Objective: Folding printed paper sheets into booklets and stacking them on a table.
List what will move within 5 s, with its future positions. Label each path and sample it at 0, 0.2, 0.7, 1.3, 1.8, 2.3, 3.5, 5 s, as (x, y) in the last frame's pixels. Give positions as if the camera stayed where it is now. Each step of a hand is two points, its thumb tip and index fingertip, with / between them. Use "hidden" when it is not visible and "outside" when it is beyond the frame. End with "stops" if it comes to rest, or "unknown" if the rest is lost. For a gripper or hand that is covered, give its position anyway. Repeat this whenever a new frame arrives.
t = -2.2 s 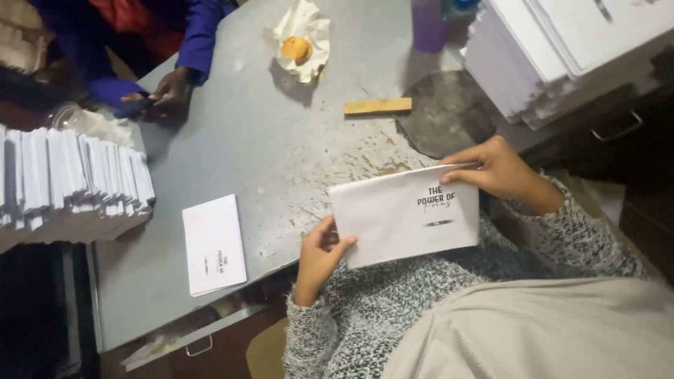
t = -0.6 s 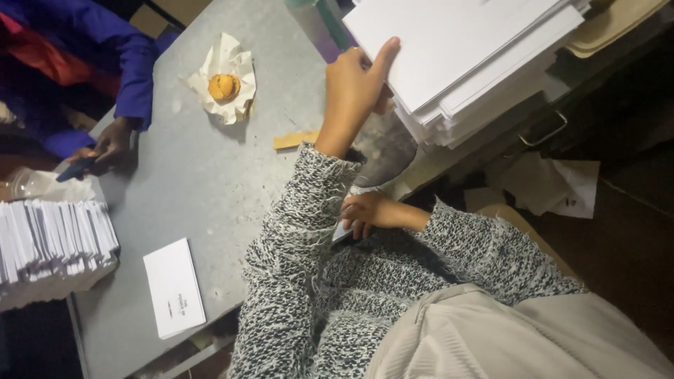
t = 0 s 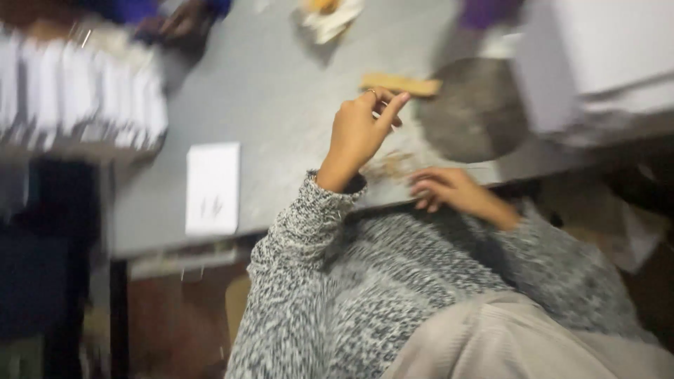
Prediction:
stack of folded printed sheets: (213, 188) (213, 188) (234, 160) (312, 196) (312, 175) (322, 193) (270, 190) (239, 178)
left hand: (407, 97)/(399, 108) (288, 133)/(287, 129) (236, 191)/(211, 177) (302, 236)/(283, 221) (292, 220)/(282, 206) (284, 200)/(284, 197) (249, 245)/(254, 221) (241, 211)/(220, 217)
right hand: (421, 184)/(409, 177) (438, 187)/(429, 183) (439, 177)/(431, 172) (337, 221)/(341, 214) (328, 221)/(338, 211) (359, 182)/(349, 161) (300, 174)/(305, 165) (259, 226)/(258, 191)

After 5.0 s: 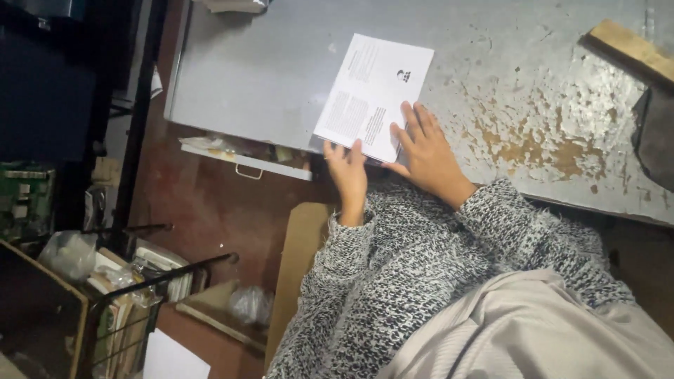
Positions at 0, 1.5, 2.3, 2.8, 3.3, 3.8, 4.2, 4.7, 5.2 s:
folded section of text pages: (376, 97) (493, 144) (484, 139) (505, 150) (568, 133) (589, 145) (511, 136) (528, 156) (535, 151)
left hand: (362, 140)/(329, 135) (494, 221)/(506, 196) (421, 178)/(425, 175) (437, 185)/(431, 167) (474, 183)/(448, 143) (586, 244)/(553, 144) (441, 156)/(462, 148) (470, 185)/(457, 134) (529, 202)/(531, 163)
right hand: (380, 167)/(393, 127) (534, 208)/(537, 204) (500, 209)/(495, 191) (563, 207)/(561, 195) (550, 209)/(561, 200) (542, 216)/(548, 212) (542, 208)/(535, 200) (560, 208)/(573, 194) (544, 207)/(539, 210)

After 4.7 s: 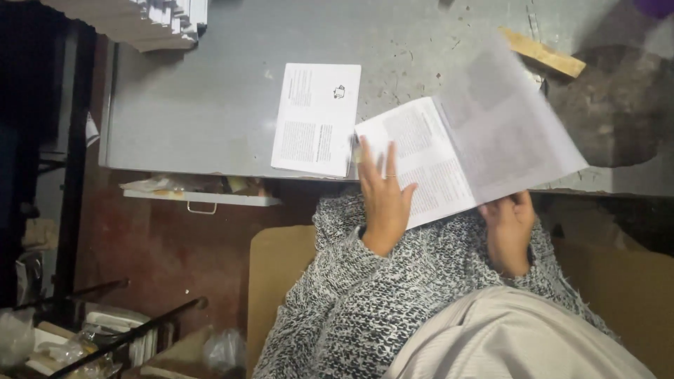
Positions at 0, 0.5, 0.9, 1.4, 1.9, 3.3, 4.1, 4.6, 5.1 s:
folded section of text pages: (458, 151) (465, 145) (460, 142) (461, 143) (462, 160) (468, 159) (418, 170) (426, 164) (421, 171)
left hand: (414, 184)/(391, 139) (468, 192)/(463, 156) (470, 174)/(460, 131) (465, 134)/(457, 99) (469, 154)/(462, 118) (384, 199)/(380, 205) (384, 186)/(395, 178) (388, 185)/(395, 185) (387, 185)/(388, 187)
right hand: (495, 192)/(503, 178) (481, 194)/(478, 198) (469, 200)/(466, 205) (470, 199)/(464, 206) (456, 206)/(466, 182) (499, 194)/(501, 196) (443, 210)/(425, 194) (484, 177)/(476, 159) (473, 188)/(466, 170)

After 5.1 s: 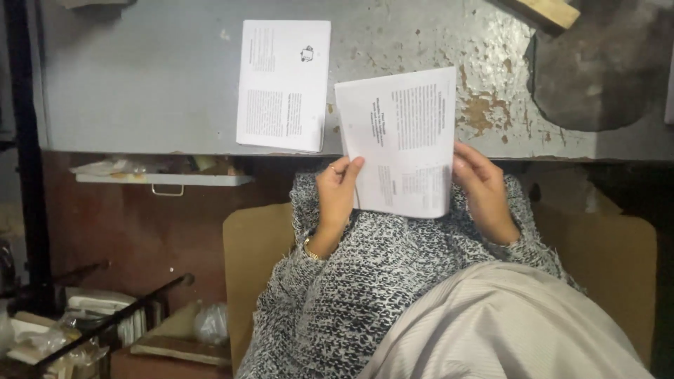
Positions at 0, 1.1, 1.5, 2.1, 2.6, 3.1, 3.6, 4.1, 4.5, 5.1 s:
folded section of text pages: (398, 142) (406, 146) (408, 146) (408, 150) (410, 149) (408, 146) (420, 120) (423, 91) stops
left hand: (362, 159)/(364, 161) (363, 174)/(361, 173) (359, 175)/(355, 171) (358, 171)/(355, 168) (358, 171)/(356, 168) (356, 172)/(354, 170) (381, 141)/(366, 130) (386, 106)/(375, 97) (386, 109)/(376, 99) (382, 100)/(373, 92)
right hand: (454, 159)/(447, 138) (440, 164)/(448, 142) (457, 161)/(462, 148) (465, 163)/(465, 154) (466, 163)/(464, 157) (469, 154)/(468, 149) (469, 135)/(471, 133) (473, 98)/(475, 100) stops

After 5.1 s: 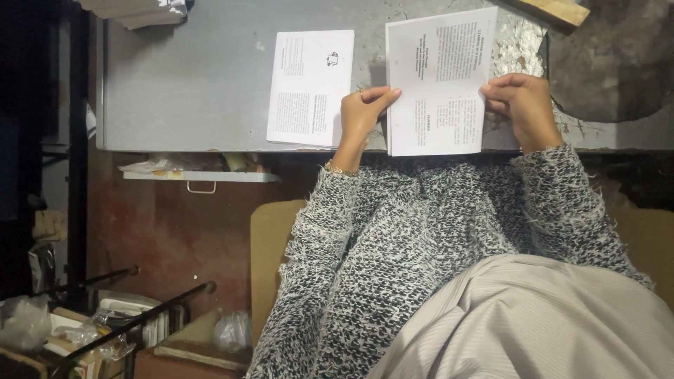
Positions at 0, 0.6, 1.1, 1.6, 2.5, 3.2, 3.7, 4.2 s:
folded section of text pages: (438, 84) (437, 79) (429, 72) (430, 70) (432, 70) (429, 76) stops
wooden folding block: (554, 8) (554, 8) (554, 8) (554, 8) (554, 8) (554, 8) (554, 8) outside
left hand: (399, 93)/(391, 89) (398, 85)/(387, 76) (392, 82)/(370, 61) (394, 76)/(381, 69) (419, 89)/(447, 60) (441, 103)/(468, 85) (449, 103)/(469, 82) (454, 105)/(469, 82)
right hand: (484, 91)/(486, 87) (478, 87)/(483, 81) (466, 78)/(472, 70) (473, 70)/(477, 68) (473, 71)/(477, 75) (511, 55)/(506, 57) (473, 67)/(479, 66) outside

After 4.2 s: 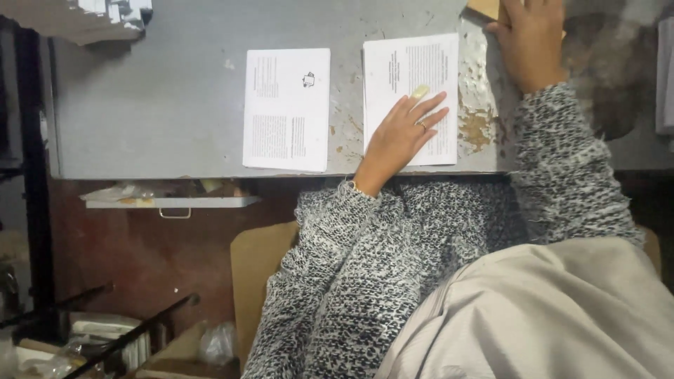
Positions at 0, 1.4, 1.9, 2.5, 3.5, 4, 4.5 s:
folded sheet with small illustration: (286, 107) (286, 107) (286, 107) (286, 107) (290, 114) (289, 112) (383, 121)
wooden folding block: (505, 13) hidden (495, 173) (541, 105) stops
left hand: (437, 131)/(451, 108) (438, 133)/(424, 79) (425, 124)/(425, 80) (314, 127)/(282, 117) (291, 149)/(240, 141) (279, 150)/(241, 142) (394, 163)/(412, 154)

